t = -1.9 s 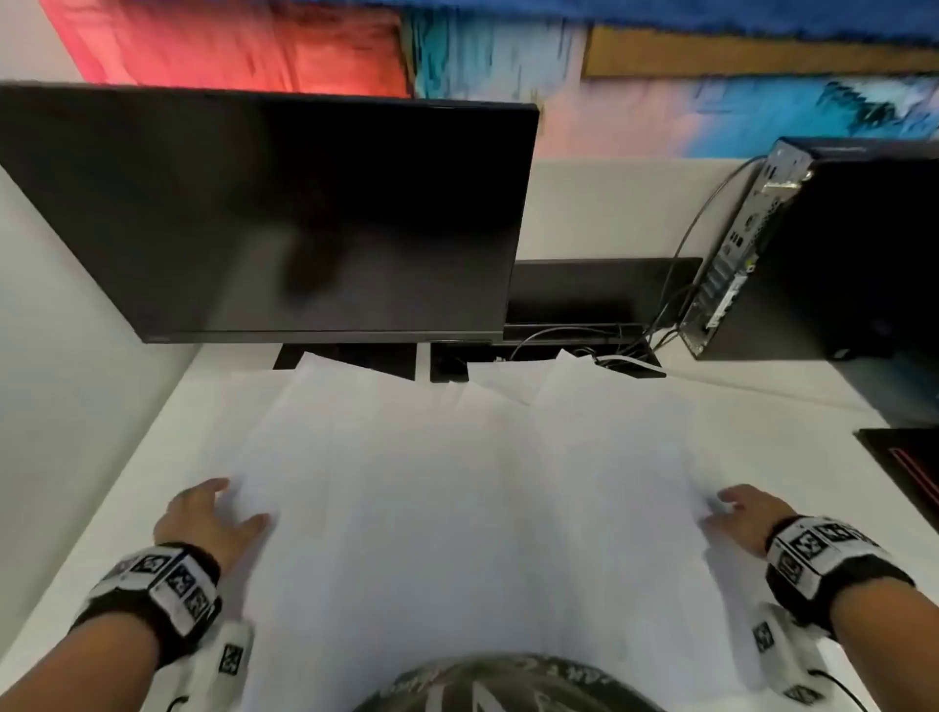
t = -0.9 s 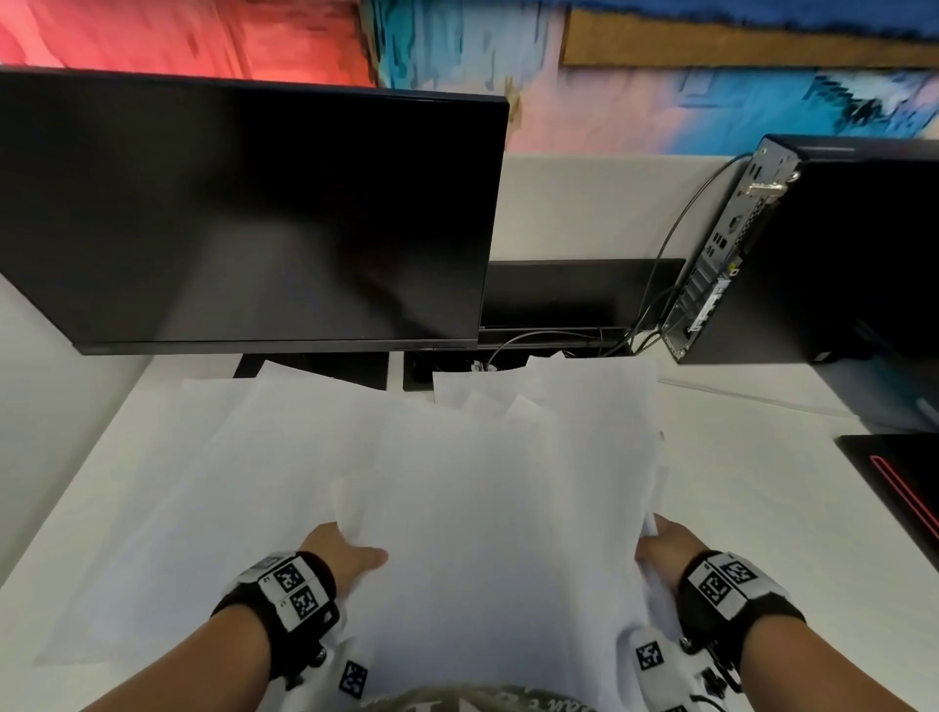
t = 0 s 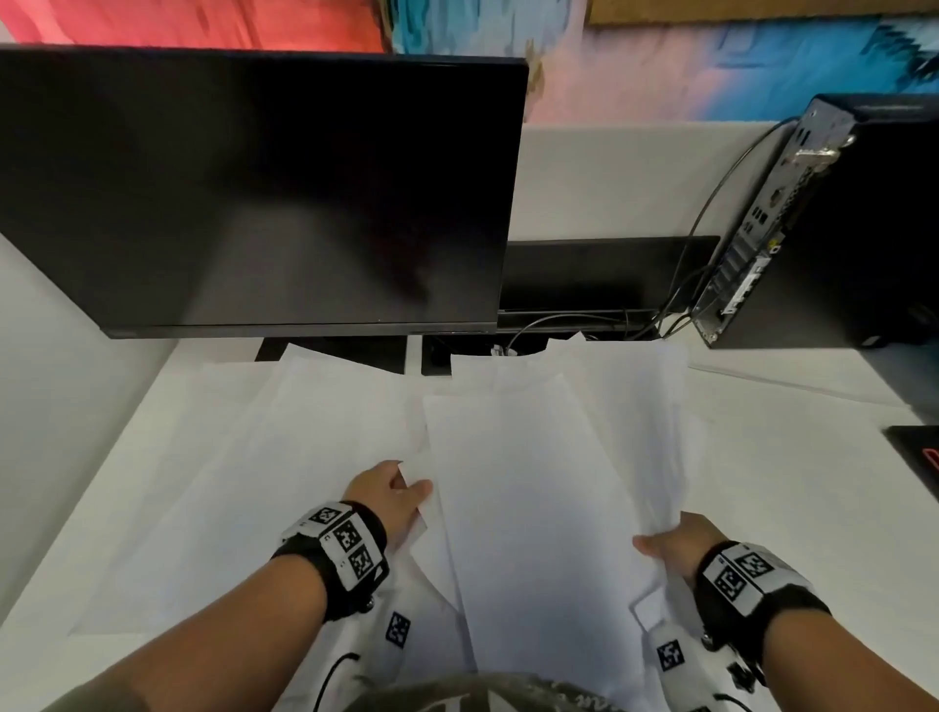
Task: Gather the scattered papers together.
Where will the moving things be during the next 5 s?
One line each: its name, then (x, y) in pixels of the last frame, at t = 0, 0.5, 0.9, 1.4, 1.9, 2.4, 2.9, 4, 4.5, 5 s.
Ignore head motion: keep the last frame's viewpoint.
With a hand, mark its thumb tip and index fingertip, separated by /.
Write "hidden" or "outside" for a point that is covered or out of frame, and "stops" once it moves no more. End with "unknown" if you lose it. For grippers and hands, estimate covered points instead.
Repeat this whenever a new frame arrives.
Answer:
stack of white paper sheets: (521, 514) (486, 513) (477, 514) (486, 517) (490, 513) (492, 481) (479, 481) (475, 485) (471, 489) (479, 498)
left hand: (429, 482)/(415, 486) (280, 498)/(181, 495) (265, 495)/(204, 484) (303, 529)/(229, 497) (256, 505)/(250, 493) (185, 358)/(153, 377) outside (200, 332)/(190, 328) (236, 494)/(201, 499) (261, 519)/(228, 508)
right hand: (625, 543)/(654, 534) (635, 536)/(655, 534) (635, 538)/(658, 534) (627, 535)/(663, 522) (632, 532)/(673, 510) (631, 530)/(675, 508) (627, 532)/(664, 516) (636, 537)/(651, 531) stops

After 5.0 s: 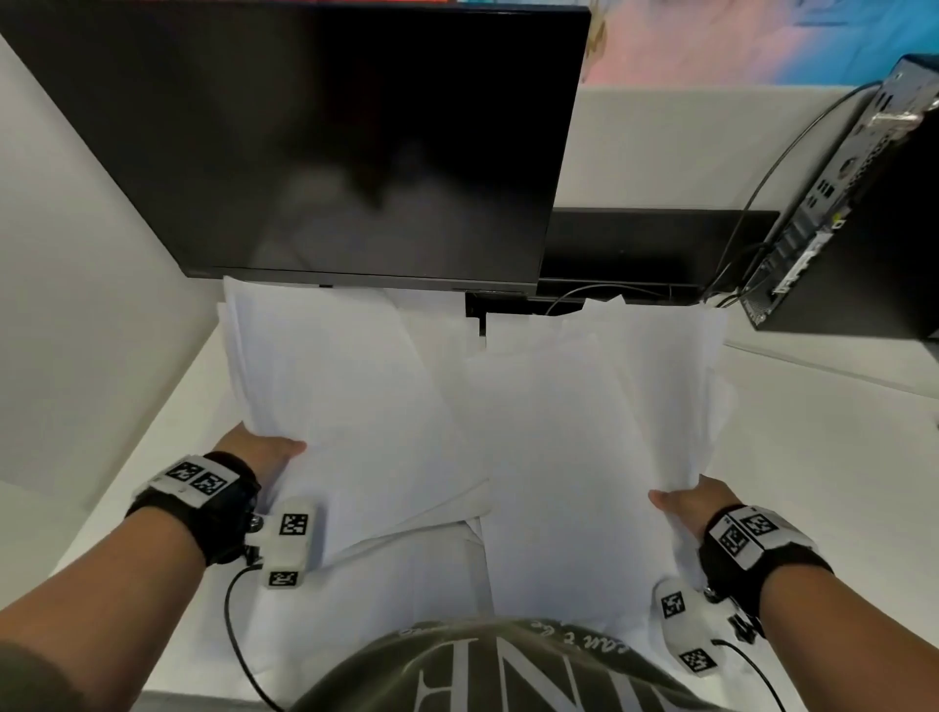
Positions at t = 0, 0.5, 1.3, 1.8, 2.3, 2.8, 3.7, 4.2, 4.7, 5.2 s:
stack of white paper sheets: (506, 448) (513, 456) (566, 457) (576, 439) (550, 469) (527, 455) (512, 458) (528, 462) (535, 461) (524, 454)
left hand: (308, 444)/(279, 434) (331, 455)/(338, 437) (483, 464)/(464, 428) (376, 433)/(330, 417) (413, 484)/(425, 485) (331, 455)/(308, 447) (302, 455)/(249, 450) (319, 446)/(283, 435) (337, 457)/(310, 449) (300, 414)/(304, 432)
right hand: (654, 498)/(677, 496) (653, 496)/(675, 496) (635, 503)/(669, 502) (665, 507)/(676, 509) (605, 519)/(633, 526) (602, 503)/(634, 512) (610, 502)/(646, 502) (640, 507)/(672, 517) (650, 512)/(680, 521) (648, 510)/(679, 513)

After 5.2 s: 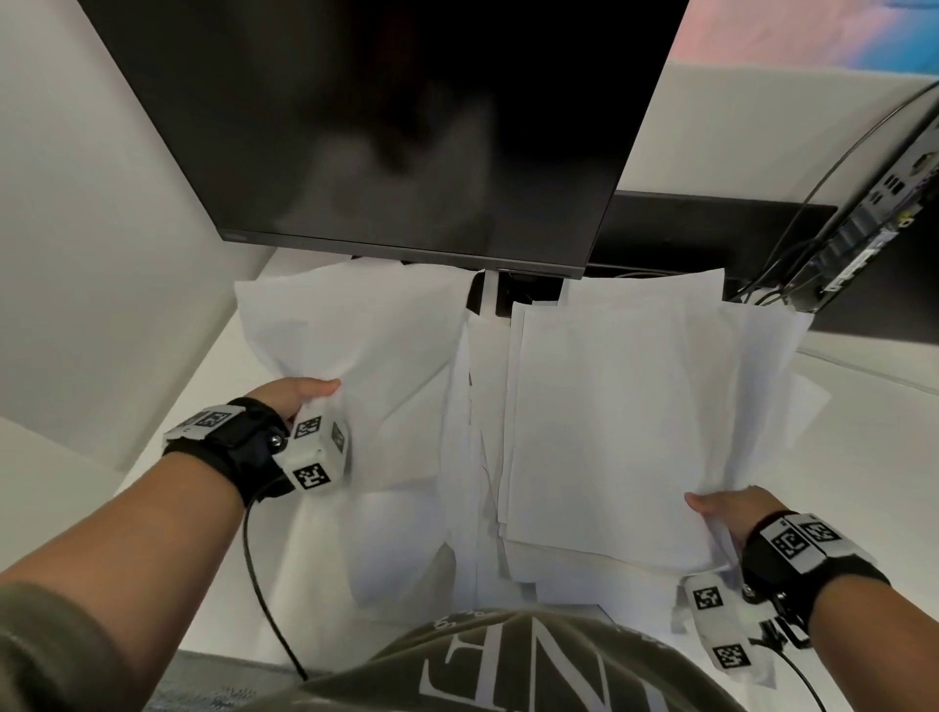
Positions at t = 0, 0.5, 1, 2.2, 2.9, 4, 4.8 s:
stack of white paper sheets: (565, 440) (577, 436) (643, 378) (605, 452) (609, 455) (636, 452) (681, 365)
left hand: (342, 387)/(345, 405) (460, 370)/(464, 373) (602, 320)/(616, 300) (532, 417)/(474, 399) (540, 456)/(517, 428) (618, 476)/(611, 456) (618, 347)/(632, 316)
right hand: (685, 503)/(713, 508) (683, 503)/(715, 506) (695, 508)/(713, 513) (684, 505)/(722, 509) (696, 506)/(694, 512) (677, 501)/(688, 518) unknown

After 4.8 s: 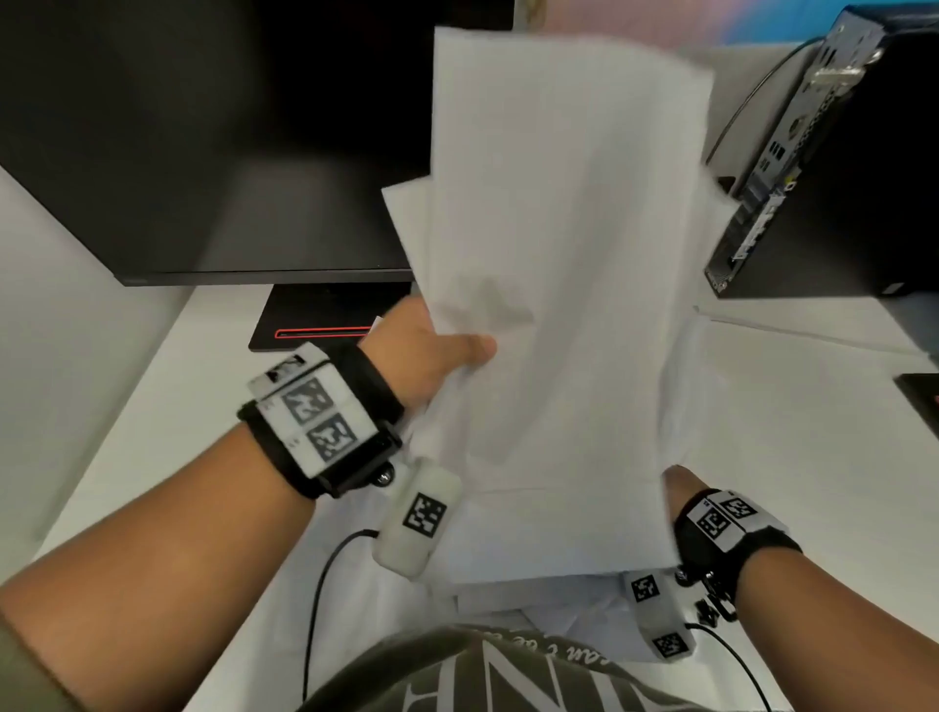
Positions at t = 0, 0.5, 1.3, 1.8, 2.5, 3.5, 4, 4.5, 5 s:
stack of white paper sheets: (558, 360) (527, 456) (534, 447) (529, 445) (496, 453) (438, 465) (445, 463) (475, 457) (503, 455)
left hand: (496, 350)/(504, 317) (424, 461)/(385, 452) (437, 415)/(417, 413) (409, 431)/(392, 429) (400, 441)/(343, 422) (335, 467)/(285, 461) (347, 476)/(304, 466) (373, 448)/(351, 438) (416, 447)/(378, 399)

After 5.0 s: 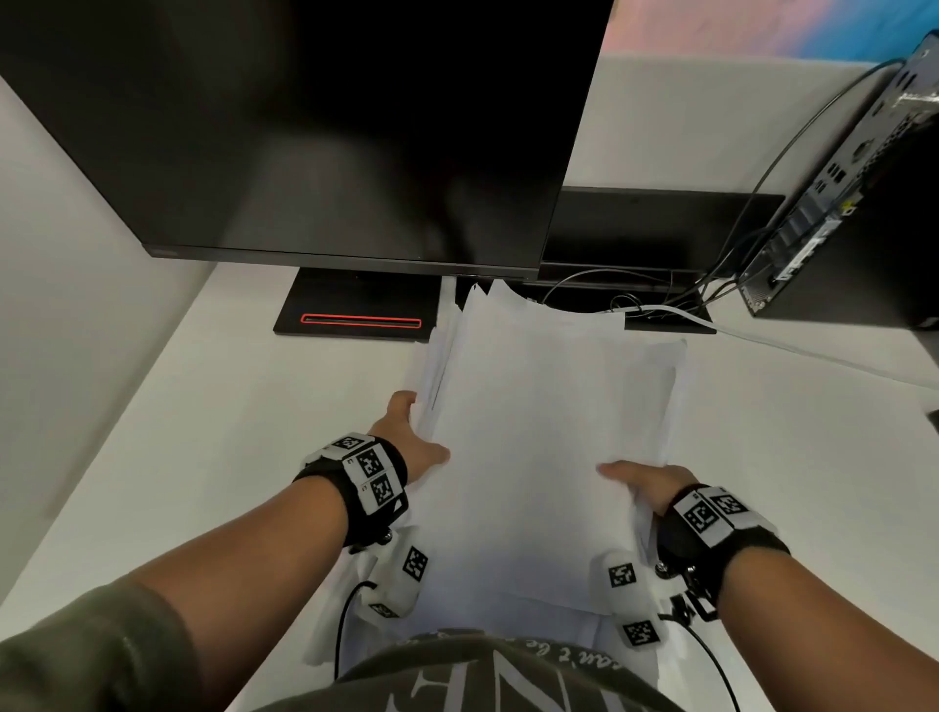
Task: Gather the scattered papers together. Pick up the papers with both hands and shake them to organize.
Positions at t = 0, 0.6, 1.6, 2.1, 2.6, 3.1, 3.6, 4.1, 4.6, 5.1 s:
stack of white paper sheets: (536, 462) (554, 478) (579, 221) (529, 251) (540, 276) (544, 296) (529, 338) (572, 400) (548, 359) (516, 358)
left hand: (448, 447)/(409, 394) (476, 470)/(446, 432) (409, 395)/(413, 332) (354, 391)/(339, 320) (385, 306)/(358, 266) (406, 334)/(393, 291) (418, 349)/(398, 291) (415, 388)/(436, 304) (433, 356)/(453, 279) (406, 405)/(417, 323)
right hand: (589, 469)/(614, 488) (597, 511)/(609, 500) (671, 390)/(690, 343) (656, 403)/(668, 340) (638, 373)/(674, 330) (628, 364)/(651, 357) (600, 380)/(623, 341) (676, 446)/(666, 383) (649, 431)/(636, 350) (625, 401)/(629, 314)

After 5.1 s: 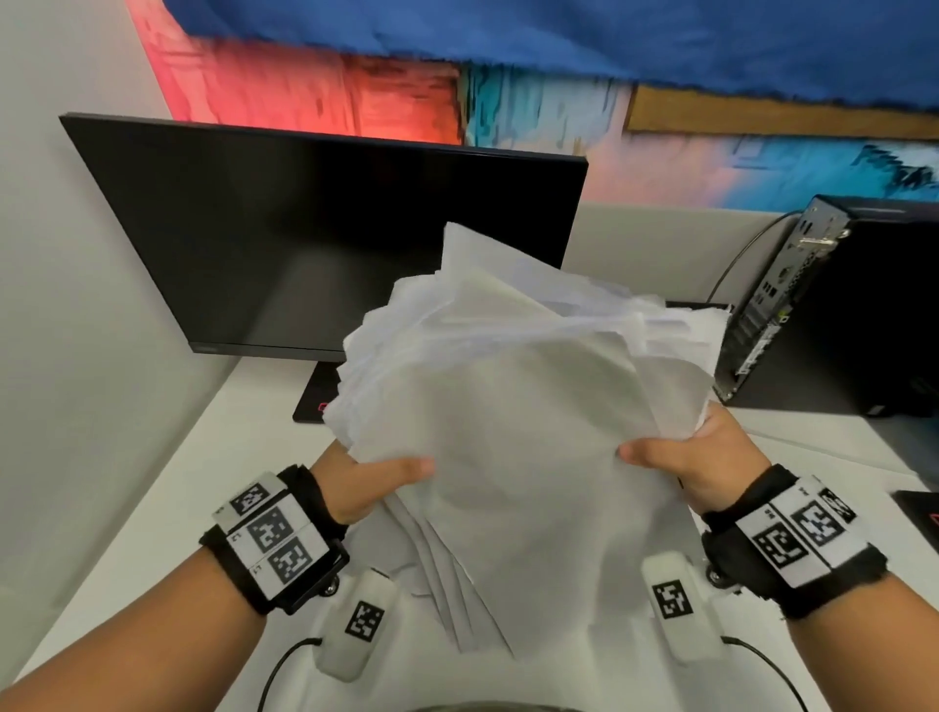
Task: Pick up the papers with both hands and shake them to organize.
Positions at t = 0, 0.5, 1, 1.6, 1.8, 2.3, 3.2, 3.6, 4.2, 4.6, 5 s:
stack of white paper sheets: (528, 440) (530, 437) (538, 464) (562, 433) (543, 439) (534, 443) (520, 418) (538, 431) (547, 437) (537, 414) (513, 431)
left hand: (444, 478)/(446, 412) (432, 438)/(435, 378) (440, 486)/(477, 420) (453, 402)/(469, 377) (426, 412)/(444, 384) (418, 425)/(439, 395) (437, 397)/(435, 362) (488, 302)/(473, 238) (489, 283)/(499, 290) (445, 313)/(412, 257) (445, 459)/(433, 388)
right hand: (616, 474)/(614, 405) (598, 460)/(613, 420) (633, 489)/(609, 440) (680, 412)/(666, 371) (671, 398)/(673, 369) (635, 454)/(626, 384) (585, 448)/(602, 420) (597, 467)/(607, 408) (598, 478)/(606, 414) (622, 424)/(631, 417) (576, 452)/(593, 416)

